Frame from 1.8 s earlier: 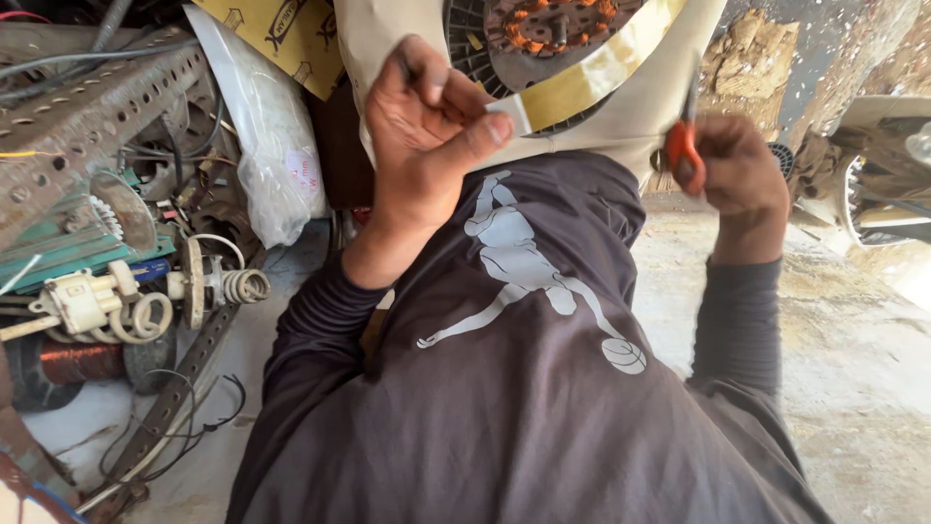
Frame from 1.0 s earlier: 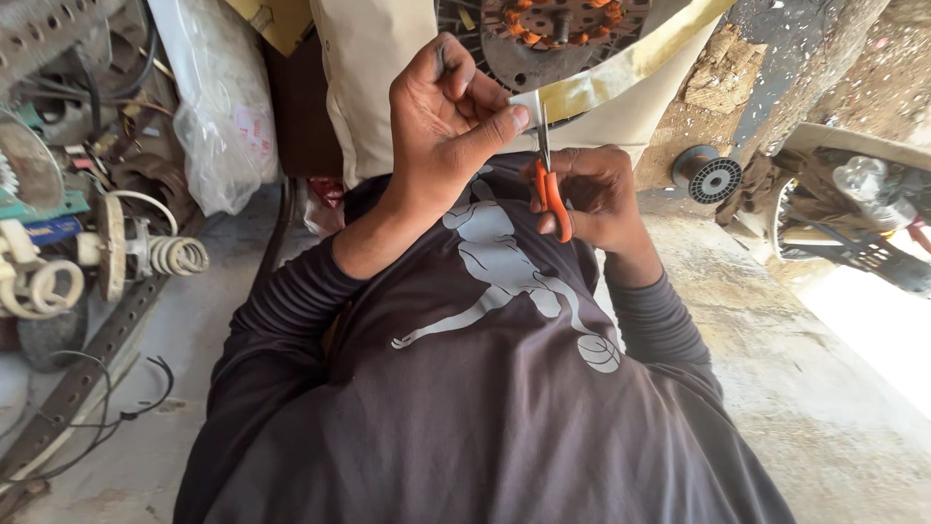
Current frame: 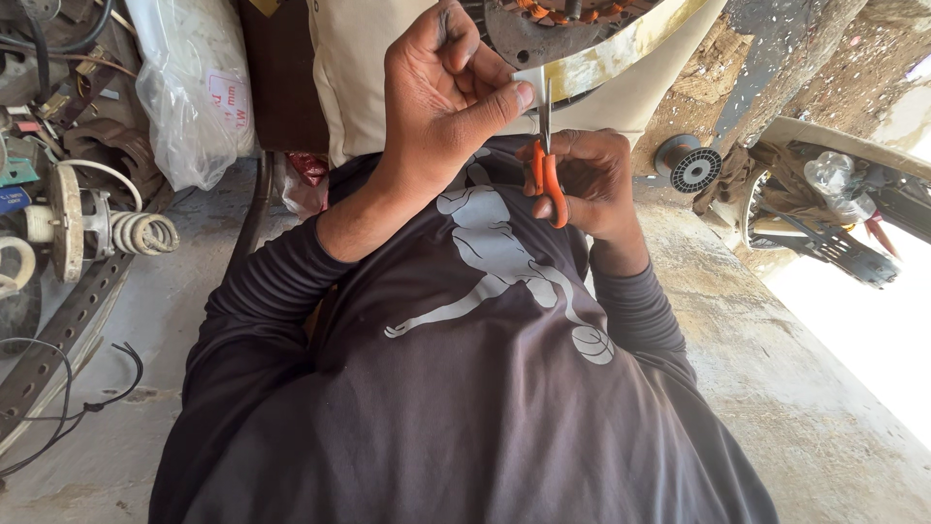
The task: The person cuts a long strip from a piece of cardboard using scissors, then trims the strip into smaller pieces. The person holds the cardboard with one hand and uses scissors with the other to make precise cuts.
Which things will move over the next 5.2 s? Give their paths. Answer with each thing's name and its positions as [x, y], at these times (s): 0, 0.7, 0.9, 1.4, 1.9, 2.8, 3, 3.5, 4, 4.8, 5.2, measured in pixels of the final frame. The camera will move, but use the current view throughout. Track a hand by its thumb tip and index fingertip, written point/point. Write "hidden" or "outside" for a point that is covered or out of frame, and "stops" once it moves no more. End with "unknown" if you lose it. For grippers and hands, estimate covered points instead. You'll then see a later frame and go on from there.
orange-handled scissors: [545, 157] [544, 157] [541, 157] [521, 151] [507, 124] [541, 80] [569, 95] [643, 114] [573, 133] [560, 140] [558, 129]
long yellow cardboard strip: [626, 48] [618, 43] [616, 42] [641, 30] [666, 9] [721, 73] [745, 111] [663, 221] [660, 218] [727, 99] [710, 97]
small white template piece: [528, 86] [525, 82] [521, 82] [498, 84] [485, 74] hidden hidden [543, 116] [560, 148] [537, 105] [546, 105]
left hand: [523, 84]/[465, 68] [520, 83]/[461, 66] [516, 83]/[454, 66] [495, 84]/[435, 64] [482, 74]/[427, 54] [480, 50]/[523, 7] [495, 42]/outside [535, 114]/[519, 34] [555, 148]/[563, 105] [540, 107]/[523, 64] [545, 109]/[533, 64]
right hand: [530, 212]/[525, 154] [527, 205]/[525, 152] [526, 204]/[522, 156] [510, 195]/[504, 154] [496, 168]/[497, 148] [549, 93]/[554, 48] [561, 108]/[577, 71] [625, 158]/[627, 99] [591, 169]/[558, 144] [549, 151]/[580, 116] [542, 125]/[572, 94]

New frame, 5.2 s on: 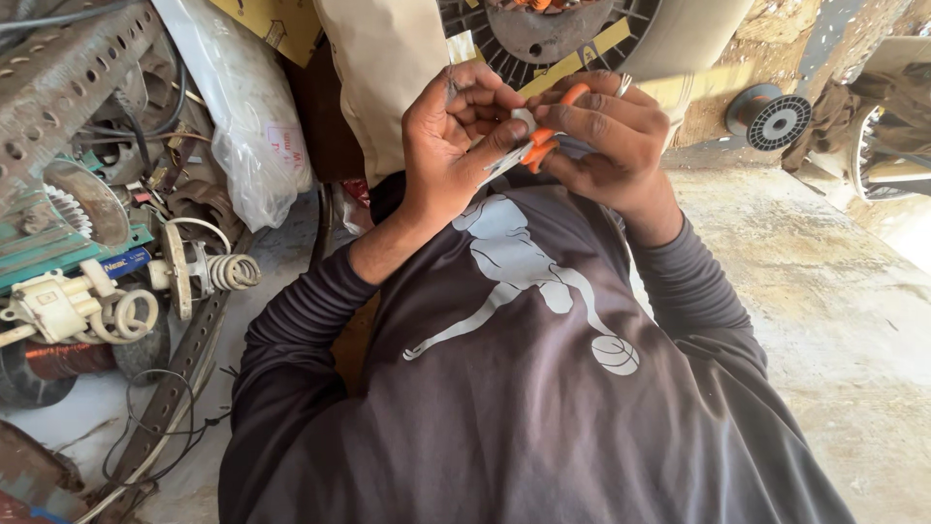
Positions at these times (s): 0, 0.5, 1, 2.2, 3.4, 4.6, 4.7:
orange-handled scissors: [538, 143] [541, 150] [541, 157] [552, 201] [532, 186] [525, 177] [522, 171]
long yellow cardboard strip: [691, 84] [682, 90] [687, 86] [664, 34] [643, 50] [604, 37] [600, 34]
small white template piece: [522, 121] [525, 125] [526, 127] [495, 119] [494, 122] [486, 123] [482, 121]
left hand: [522, 125]/[502, 84] [514, 117]/[505, 64] [528, 127]/[508, 71] [484, 120]/[417, 91] [485, 121]/[429, 101] [482, 122]/[424, 110] [476, 120]/[421, 107]
right hand: [524, 139]/[542, 108] [519, 145]/[551, 111] [520, 159]/[545, 125] [550, 251]/[534, 204] [524, 238]/[510, 195] [522, 227]/[513, 198] [519, 221]/[513, 193]

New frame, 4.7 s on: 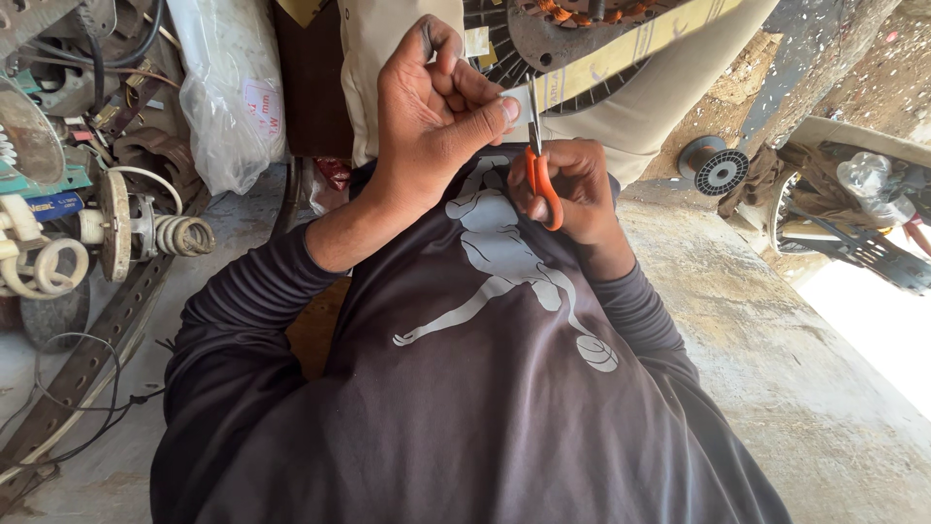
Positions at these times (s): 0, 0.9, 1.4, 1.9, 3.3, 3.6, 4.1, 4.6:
orange-handled scissors: [538, 163] [566, 96] [555, 86] [547, 95] [566, 105] [567, 122] [560, 126] [567, 133]
long yellow cardboard strip: [640, 41] [670, 24] [689, 35] [696, 48] [719, 47] [711, 54] [681, 42] [687, 32]
small white template piece: [516, 103] [502, 61] [495, 40] [481, 41] [527, 68] [538, 86] [542, 93] [546, 100]
left hand: [510, 102]/[457, 78] [489, 34]/[498, 16] [489, 34]/[488, 22] [474, 41]/[464, 34] [527, 76]/[515, 44] [535, 93]/[523, 47] [543, 106]/[527, 65] [545, 108]/[532, 71]
right hand: [531, 211]/[522, 184] [582, 112]/[592, 73] [576, 102]/[571, 61] [560, 109]/[560, 69] [562, 98]/[579, 66] [545, 108]/[570, 78] [526, 116]/[563, 87] [535, 123]/[574, 95]

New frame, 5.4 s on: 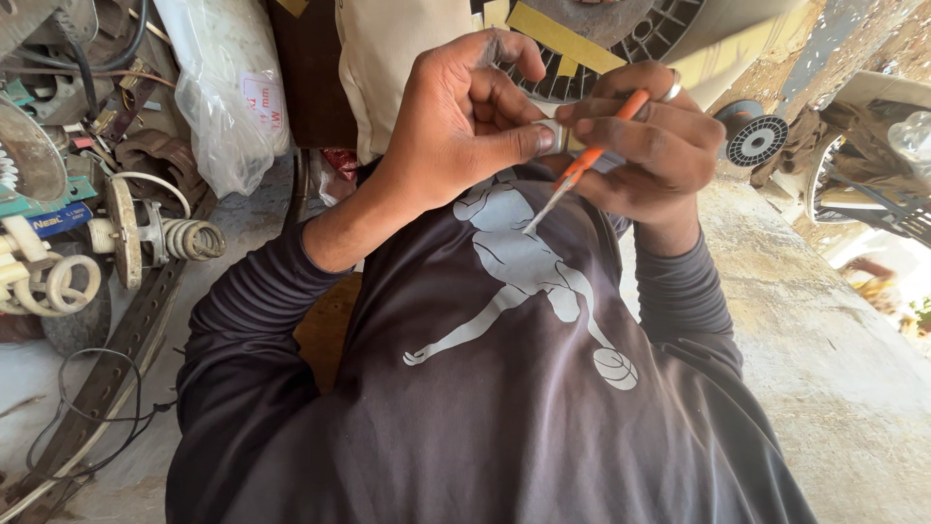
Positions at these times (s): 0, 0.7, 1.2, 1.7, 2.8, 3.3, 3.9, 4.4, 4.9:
orange-handled scissors: [582, 163] [565, 187] [564, 186] [562, 186] [553, 177] [556, 113] [551, 102] [566, 134] [563, 148]
long yellow cardboard strip: [713, 60] [686, 44] [679, 47] [678, 46] [675, 31] [712, 16] [708, 28] [729, 74] [724, 94]
small white template piece: [550, 135] [534, 119] [530, 120] [531, 119] [529, 132] [490, 43] [504, 86] [525, 106] [542, 115]
left hand: [554, 135]/[539, 77] [530, 117]/[469, 80] [525, 113]/[474, 80] [530, 113]/[483, 77] [525, 133]/[474, 99] [488, 49]/outside [503, 76]/[484, 28] [529, 104]/[512, 58] [546, 110]/[528, 60]
right hand: [550, 171]/[587, 127] [555, 247]/[539, 200] [549, 237]/[538, 190] [547, 239]/[537, 192] [545, 225]/[544, 200] [580, 125]/[567, 86] [571, 119]/[559, 82] [552, 128]/[578, 96] [528, 137]/[564, 110]

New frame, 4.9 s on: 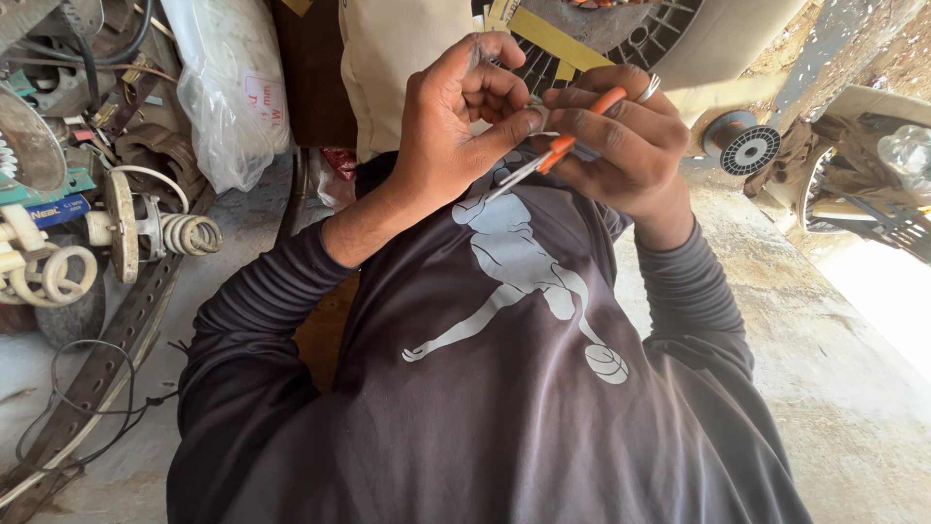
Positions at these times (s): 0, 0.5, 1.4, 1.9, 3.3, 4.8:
orange-handled scissors: [557, 148] [559, 148] [560, 154] [559, 150] [554, 172] [607, 82]
long yellow cardboard strip: [713, 96] [712, 80] [708, 87] [707, 84] [670, 32] [687, 8]
small white template piece: [537, 116] [539, 118] [538, 119] [538, 116] [532, 97] [484, 47]
left hand: [541, 112]/[522, 63] [532, 106]/[524, 63] [542, 126]/[529, 58] [541, 124]/[526, 65] [524, 101]/[484, 63] [486, 53]/[486, 41]
right hand: [523, 137]/[558, 111] [526, 137]/[561, 113] [518, 155]/[559, 122] [520, 152]/[555, 113] [536, 222]/[530, 189] [593, 103]/[621, 61]

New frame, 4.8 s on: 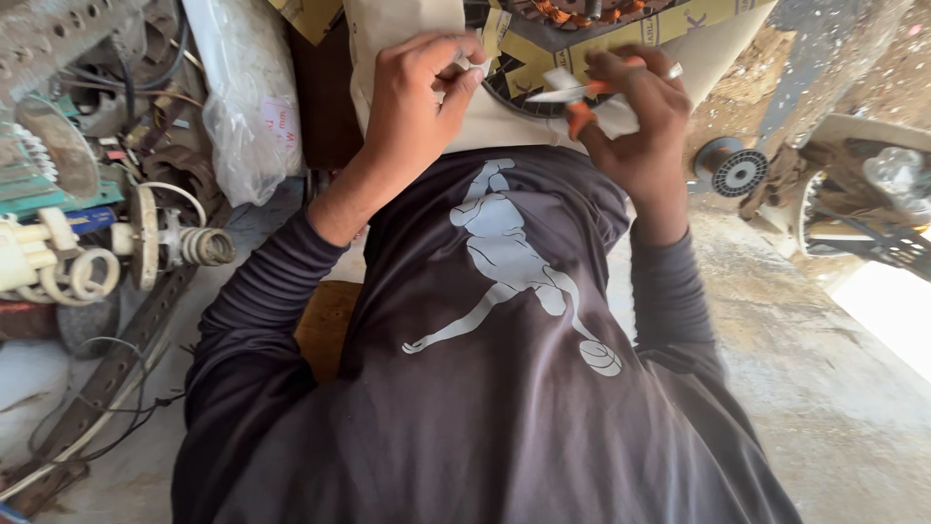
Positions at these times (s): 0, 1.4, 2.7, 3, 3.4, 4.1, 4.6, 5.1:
orange-handled scissors: [585, 96] [568, 120] [563, 143] stops
long yellow cardboard strip: [652, 31] [694, 70] [669, 77] [662, 87] [656, 96] [647, 91] [658, 85] [669, 83]
small white template piece: [473, 65] [519, 110] [539, 118] [542, 120] [536, 119] [538, 123] [538, 125] [541, 132]
left hand: [475, 71]/[474, 60] [516, 114]/[506, 91] [540, 123]/[513, 91] [546, 125]/[514, 91] [537, 118]/[510, 82] [538, 119]/[509, 90] [525, 106]/[515, 88] [543, 130]/[509, 96]
right hand: [573, 116]/[595, 77] [551, 126]/[572, 85] [527, 136]/[565, 112] [533, 134]/[567, 109] [527, 129]/[558, 105] [528, 139]/[563, 112] stops

